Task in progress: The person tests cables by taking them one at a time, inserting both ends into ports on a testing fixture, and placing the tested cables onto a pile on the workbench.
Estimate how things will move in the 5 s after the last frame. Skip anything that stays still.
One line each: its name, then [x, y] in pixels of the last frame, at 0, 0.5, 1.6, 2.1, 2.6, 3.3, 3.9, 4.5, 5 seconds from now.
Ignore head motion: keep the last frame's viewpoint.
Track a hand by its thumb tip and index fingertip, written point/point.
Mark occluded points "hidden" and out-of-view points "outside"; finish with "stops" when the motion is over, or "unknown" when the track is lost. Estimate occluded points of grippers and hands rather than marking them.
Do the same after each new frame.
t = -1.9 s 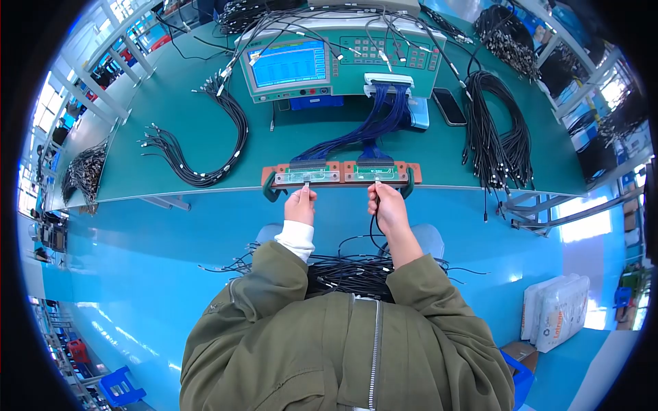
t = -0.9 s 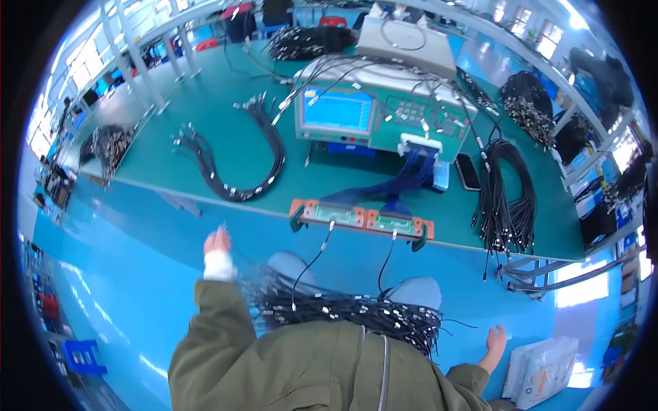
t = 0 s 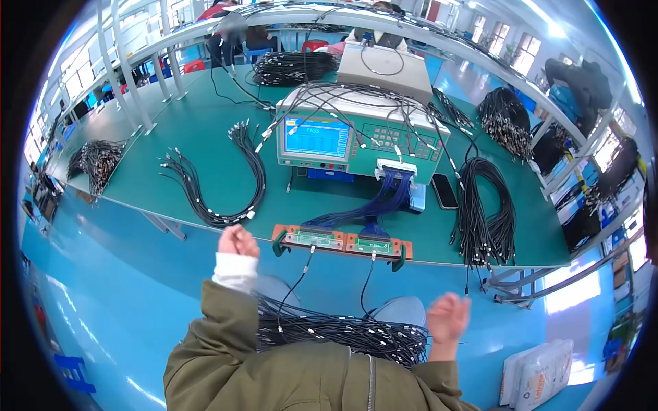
black cable with metal plugs: [321, 331] [321, 331] [321, 331] [331, 326] [334, 319] [334, 313] stops
black cable with metal plugs: [234, 226] [331, 305] [349, 325] [336, 309] [336, 304] stops
left hand: [238, 227]/[234, 241] [249, 268]/[251, 246] [159, 270]/[161, 263] [302, 259]/[308, 262] [312, 245]/[319, 250] [314, 257]/[319, 263] [311, 253]/[316, 257] unknown
right hand: [467, 299]/[457, 296] [451, 300]/[432, 299] [533, 335]/[533, 328] [378, 260]/[369, 263] [373, 265]/[364, 267] [376, 260]/[368, 264] stops

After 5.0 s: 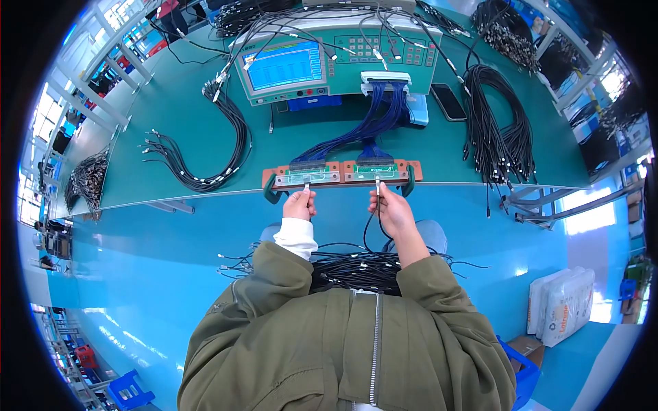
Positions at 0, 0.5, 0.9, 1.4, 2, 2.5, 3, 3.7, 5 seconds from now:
black cable with metal plugs: [339, 244] [332, 262] [332, 262] [332, 262] [332, 262] [332, 262] [332, 262] [332, 262] [349, 252]
black cable with metal plugs: hidden hidden hidden hidden [224, 176] [299, 273] [324, 268] [335, 286] [350, 274]
left hand: [305, 189]/[312, 194] [234, 231]/[237, 225] [235, 253]/[227, 247] [273, 274]/[263, 277] [223, 167]/[237, 176] [286, 281]/[270, 239] [151, 262]/[150, 260] [164, 243]/[170, 236] [307, 187]/[313, 193]
right hand: [385, 187]/[375, 191] [500, 252]/[505, 244] [484, 274]/[486, 269] [433, 276]/[435, 277] [459, 254]/[460, 255] [388, 218]/[350, 232] [536, 236]/[531, 247] [527, 245]/[525, 238] [380, 182]/[372, 190]

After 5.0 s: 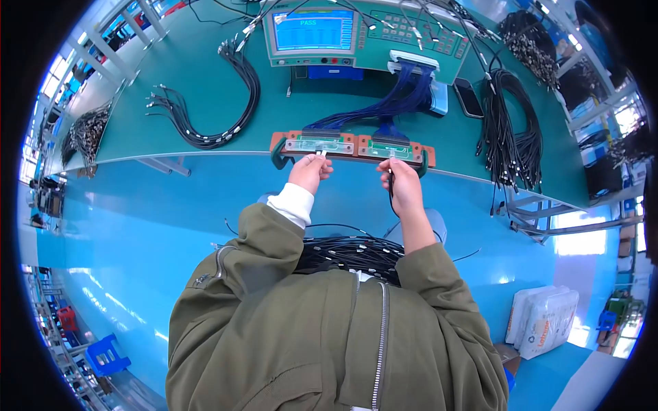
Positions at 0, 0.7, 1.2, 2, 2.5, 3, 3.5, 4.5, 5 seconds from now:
black cable with metal plugs: [355, 228] [359, 225] [358, 223] [358, 224] [314, 242] hidden hidden hidden hidden
black cable with metal plugs: [350, 252] [355, 248] [355, 246] [330, 251] [301, 268] stops
black cable with metal plugs: hidden hidden hidden hidden hidden [218, 139] [212, 147] [295, 137] [456, 226]
left hand: [319, 155]/[324, 162] [315, 166]/[322, 171] [317, 162]/[324, 168] [314, 156]/[322, 162] [203, 229]/[204, 229] [230, 130]/[224, 124] [238, 134]/[238, 127] [253, 128]/[247, 115] [259, 257]/[247, 230]
right hand: [396, 161]/[386, 167] [390, 168]/[383, 172] [392, 168]/[384, 174] [416, 185]/[409, 186] [490, 318]/[489, 319] [483, 237]/[483, 230] [459, 202]/[440, 193] [342, 120]/[332, 121] [463, 224]/[466, 227]

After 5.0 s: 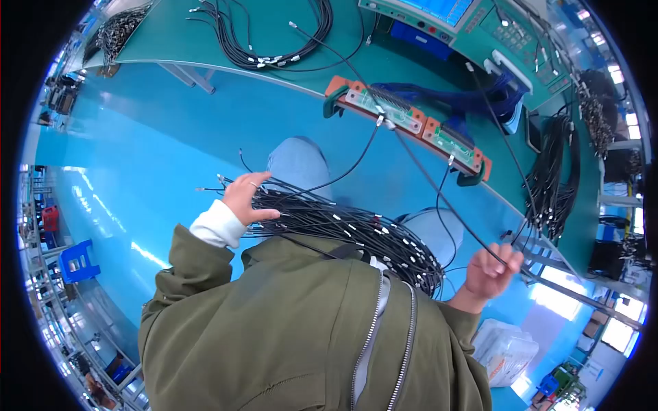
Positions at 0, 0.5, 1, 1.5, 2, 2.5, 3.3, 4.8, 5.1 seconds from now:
black cable with metal plugs: [334, 257] [334, 257] [334, 257] [334, 257] [334, 257] [334, 257] [334, 257] [334, 257] [406, 257]
black cable with metal plugs: [504, 262] [525, 407] outside outside outside hidden [442, 368] [390, 252] [387, 230]
left hand: [273, 210]/[269, 175] [260, 224]/[284, 191] [347, 242]/[356, 227] [314, 248]/[332, 236] [313, 146]/[322, 189] [598, 292]/[604, 307] [346, 364]/[360, 381] [355, 132]/[361, 142] [381, 120]/[388, 132]
right hand: [511, 264]/[512, 268] [537, 397]/[533, 401] outside outside outside unknown

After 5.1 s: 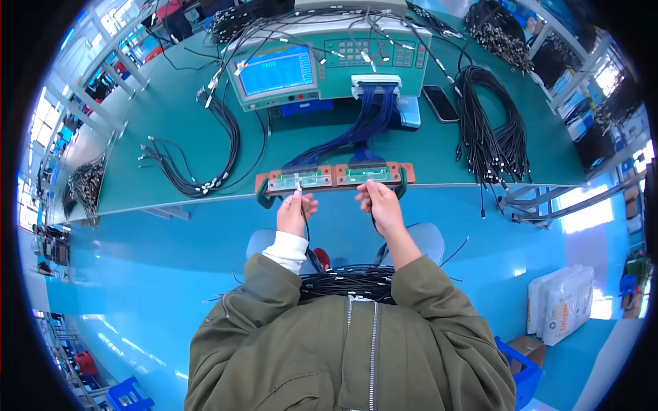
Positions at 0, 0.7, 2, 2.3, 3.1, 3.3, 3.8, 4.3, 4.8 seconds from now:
black cable with metal plugs: [344, 269] [348, 266] [341, 265] [341, 264] [345, 264] [345, 266] [346, 284] [343, 289] [343, 289]
left hand: [295, 193]/[305, 198] [291, 190]/[302, 202] [300, 196]/[306, 203] [297, 195]/[305, 203] [296, 195]/[303, 203] [298, 192]/[305, 201] [291, 193]/[302, 198] [206, 259]/[206, 265] [225, 191]/[232, 194]
right hand: [370, 186]/[360, 192] [371, 198]/[362, 205] [372, 188]/[363, 194] [372, 190]/[364, 199] [372, 191]/[365, 202] [374, 192]/[366, 201] [442, 214]/[441, 206] [496, 304]/[497, 307] [387, 276]/[370, 274]

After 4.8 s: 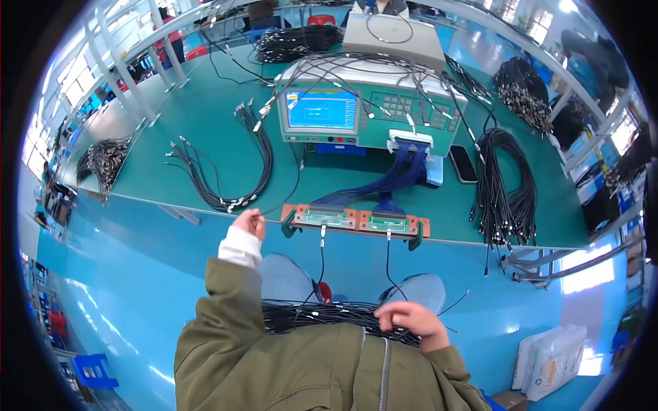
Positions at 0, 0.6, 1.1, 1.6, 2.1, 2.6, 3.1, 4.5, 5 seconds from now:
black cable with metal plugs: [252, 216] [348, 308] [361, 309] [354, 332] [357, 313] [350, 304] stops
left hand: [253, 213]/[259, 217] [207, 249]/[216, 247] [198, 255]/[201, 253] [165, 266]/[170, 260] [289, 244]/[295, 249] [314, 236]/[319, 246] [324, 235]/[330, 243] [322, 232]/[327, 241] [320, 231]/[326, 239]
right hand: [393, 318]/[379, 314] [496, 300]/[485, 319] [518, 297]/[513, 291] [534, 326]/[531, 320] [456, 262]/[448, 258] [398, 235]/[388, 240] [390, 243]/[383, 249] [390, 238]/[381, 243] [390, 238]/[380, 244]

